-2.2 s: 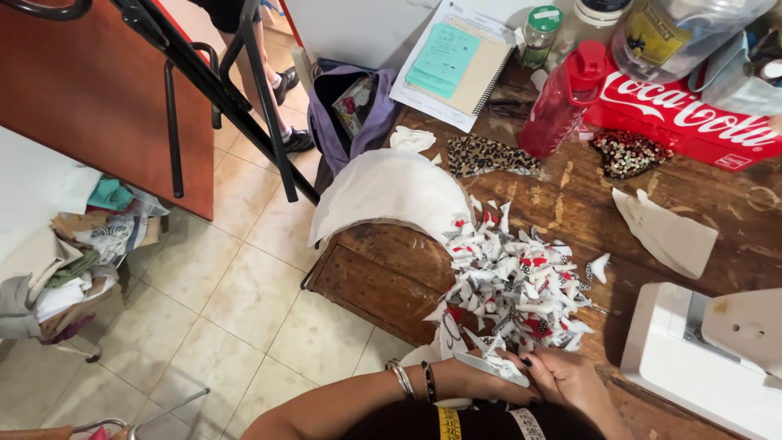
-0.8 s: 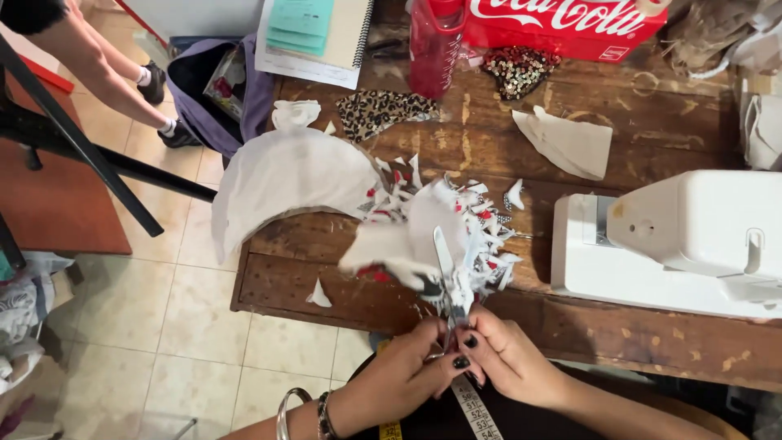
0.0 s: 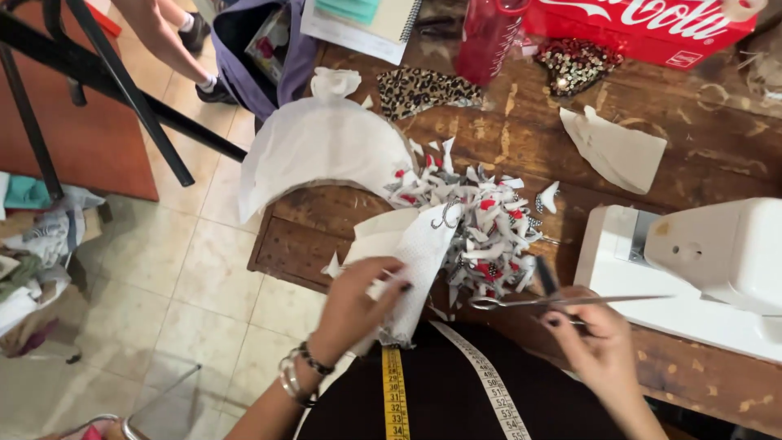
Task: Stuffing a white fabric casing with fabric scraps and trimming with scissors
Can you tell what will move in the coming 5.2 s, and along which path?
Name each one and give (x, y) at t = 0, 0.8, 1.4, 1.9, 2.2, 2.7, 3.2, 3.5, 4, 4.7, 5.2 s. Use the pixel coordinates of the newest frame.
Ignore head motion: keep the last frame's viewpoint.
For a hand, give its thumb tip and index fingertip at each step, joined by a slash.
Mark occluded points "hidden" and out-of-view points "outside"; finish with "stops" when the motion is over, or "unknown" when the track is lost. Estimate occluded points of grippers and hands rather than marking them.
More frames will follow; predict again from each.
metal scissors: (565, 302) (670, 385) (565, 297) (544, 307) (556, 308) (527, 307) (518, 290) (492, 325) (491, 301) (474, 309) (479, 312)
layered black, white and red patterned fabric: (401, 263) (414, 232) (404, 237) (404, 229) (404, 247) (395, 260) (392, 275) (404, 278) (425, 285) (409, 283) (409, 286)
left hand: (410, 284)/(409, 266) (359, 276)/(381, 228) (377, 253)/(364, 227) (445, 248)/(478, 222) (425, 232)/(427, 223) (361, 232)/(383, 215) (361, 253)/(366, 240) (386, 254)/(389, 243) (403, 261)/(412, 246) (392, 257)/(397, 243) (393, 258)/(404, 242)
right hand: (552, 317)/(546, 317) (573, 398)/(556, 389) (563, 333)/(541, 306) (530, 331)/(535, 319) (510, 338)/(517, 334) (436, 308)/(469, 279) (457, 305)/(471, 299) (464, 348)/(500, 322) (474, 325)/(491, 316) (453, 336)/(480, 308) (458, 337)/(476, 333)

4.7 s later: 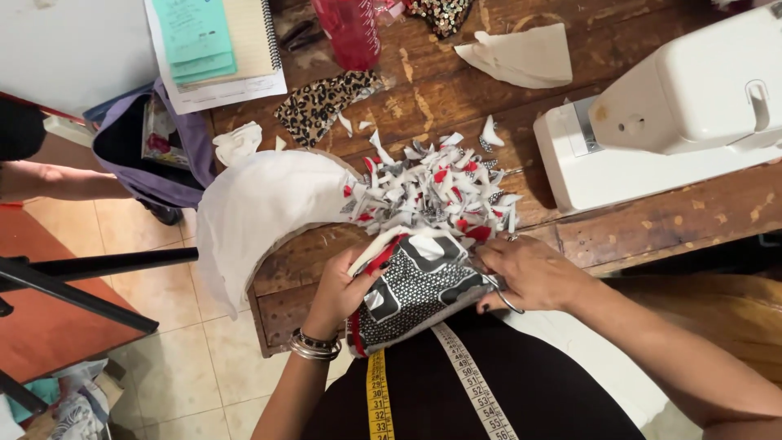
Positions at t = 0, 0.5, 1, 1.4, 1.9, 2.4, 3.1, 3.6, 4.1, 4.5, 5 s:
metal scissors: (483, 276) (489, 275) (485, 278) (504, 259) (502, 238) (478, 296) (511, 253) (494, 235) (517, 268) (504, 255) (516, 268)
layered black, white and red patterned fabric: (413, 287) (414, 291) (421, 291) (426, 286) (407, 295) (402, 311) (444, 284) (438, 279) (448, 275) stops
left hand: (385, 273)/(382, 258) (386, 274)/(388, 254) (398, 278)/(400, 260) (408, 256)/(408, 225) (380, 251)/(399, 242) (394, 275)/(407, 260) (446, 247)/(452, 234) (444, 239)/(452, 230) (448, 254)/(455, 242) (456, 253)/(462, 243) (444, 251)/(452, 239)
right hand: (477, 312)/(487, 271) (483, 309)/(497, 294) (484, 312)/(505, 293) (502, 287)/(507, 267) (508, 284)/(502, 253) (471, 338)/(488, 294) (509, 279)/(497, 248) (502, 276)/(500, 262) (517, 305)/(522, 262) (512, 294)/(529, 280) (524, 314)/(527, 266)

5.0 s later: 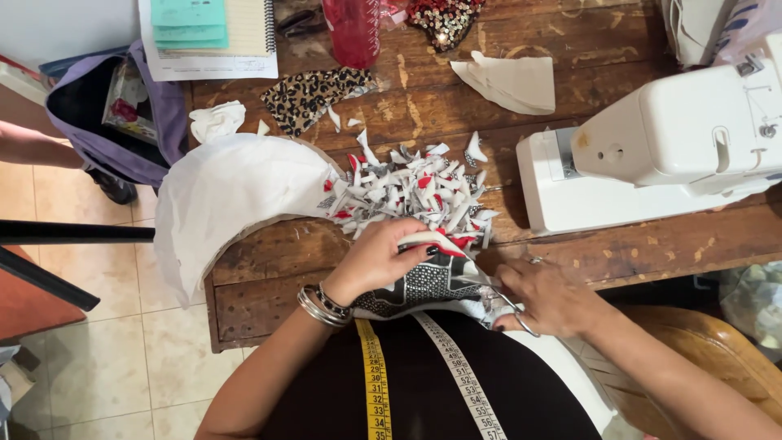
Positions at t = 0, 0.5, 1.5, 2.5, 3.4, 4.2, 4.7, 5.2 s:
metal scissors: (489, 282) (470, 274) (476, 284) (476, 299) (472, 310) (473, 314) (535, 260) (538, 239)
layered black, white and red patterned fabric: (425, 281) (425, 280) (437, 294) (438, 299) (379, 280) (376, 283) (434, 282) (389, 257)
left hand: (425, 257)/(434, 246) (427, 258)/(437, 243) (440, 277)/(443, 266) (447, 288)/(444, 278) (447, 300)/(451, 302) (449, 305)/(448, 306) (416, 280)/(417, 256) (341, 229)/(331, 222)
right hand: (494, 328)/(499, 282) (470, 313)/(490, 301) (483, 322)/(503, 300) (474, 328)/(488, 308) (473, 337)/(486, 302) (480, 340)/(494, 312) (509, 299)/(498, 271) (477, 273)/(485, 256)

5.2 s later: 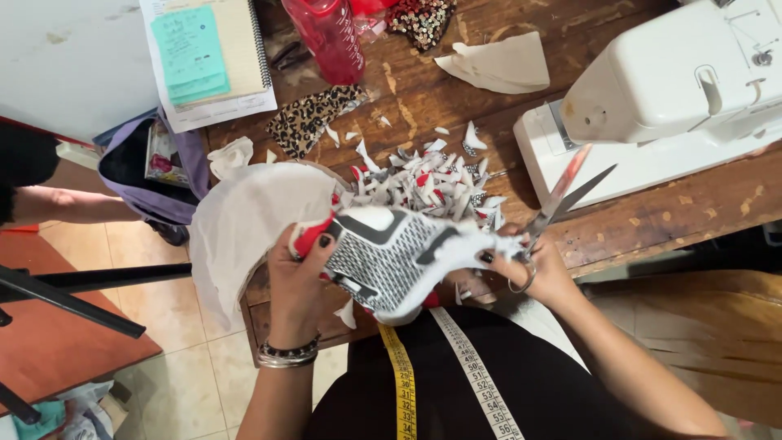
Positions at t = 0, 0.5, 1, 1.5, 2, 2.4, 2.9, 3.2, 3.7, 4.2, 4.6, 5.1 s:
metal scissors: (544, 218) (555, 209) (534, 228) (532, 232) (529, 231) (525, 249) (494, 282) (486, 280) (491, 289) (493, 286) (483, 286) (491, 288)
layered black, white and red patterned fabric: (391, 257) (403, 255) (411, 250) (421, 264) (416, 272) (396, 284) (411, 310) (422, 313) (426, 313) (427, 318) (428, 322) (423, 310)
left hand: (336, 237)/(327, 231) (315, 256)/(306, 251) (445, 337)/(439, 327) (411, 256)/(396, 215) (398, 259)/(406, 246) (375, 248)/(392, 233) (433, 267)/(433, 264) (448, 270)/(446, 271) (446, 272)/(449, 270) (447, 280)/(449, 273) (456, 285)/(457, 282) (443, 267)/(443, 255)
right hand: (486, 261)/(493, 243) (504, 245)/(512, 233) (460, 272)/(479, 234) (454, 265)/(470, 244) (460, 271)/(476, 250) (459, 288)/(468, 279) (492, 314)/(496, 284) (488, 312)/(498, 291) (491, 317)/(502, 299) (501, 325)/(514, 301) (502, 322)/(522, 303) (495, 322)/(503, 297)

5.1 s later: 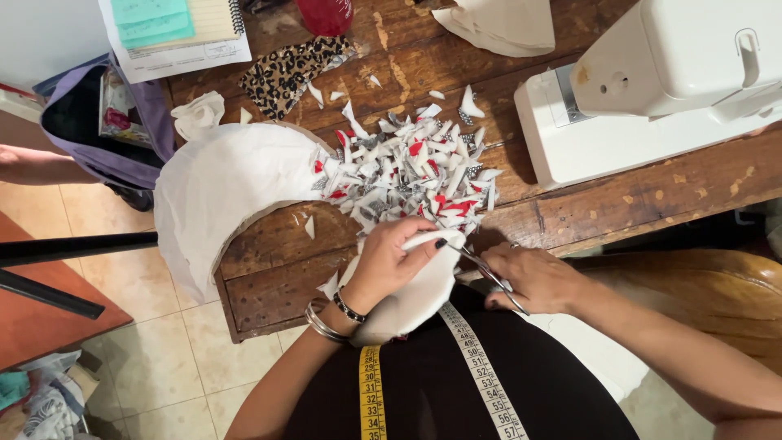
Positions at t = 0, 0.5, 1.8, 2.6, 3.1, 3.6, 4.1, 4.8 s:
metal scissors: (483, 268) (475, 265) (472, 260) (471, 261) (506, 224) (475, 197) (463, 225) (467, 214)
layered black, white and red patterned fabric: (415, 293) (416, 300) (424, 295) (421, 297) (419, 292) (398, 238) (381, 280) (372, 257)
left hand: (438, 248)/(438, 235) (442, 255)/(443, 245) (441, 262)/(438, 255) (444, 263)/(449, 252) (446, 259)/(452, 246) (405, 220)/(369, 196) (330, 289)/(318, 258) (337, 309)/(326, 284)
right hand: (487, 303)/(494, 277) (473, 295)/(483, 277) (476, 293)/(493, 276) (472, 302)/(484, 274) (488, 271)/(478, 219) (448, 241)/(452, 225) (435, 267)/(444, 264) (431, 256)/(433, 251)

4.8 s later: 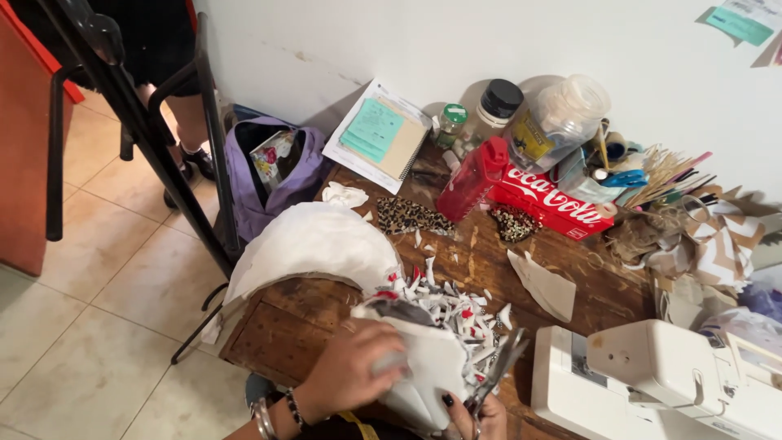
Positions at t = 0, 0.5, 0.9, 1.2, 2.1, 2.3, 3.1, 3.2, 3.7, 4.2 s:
metal scissors: (491, 381) (523, 380) (538, 379) (552, 374) (422, 428) (415, 439) (479, 393) (476, 423) (451, 405) (449, 420)
layered black, white and red patterned fabric: (422, 361) (465, 376) (456, 372) (415, 338) outside outside (412, 401) (415, 396) (427, 380) (431, 383)
left hand: (404, 371)/(404, 348) (428, 410)/(463, 365) (415, 358)/(427, 339) (376, 292)/(394, 281) (314, 433)/(339, 411) outside (420, 409)/(426, 392) (426, 400)/(428, 386) (445, 378)/(444, 378) (442, 389)/(440, 381)

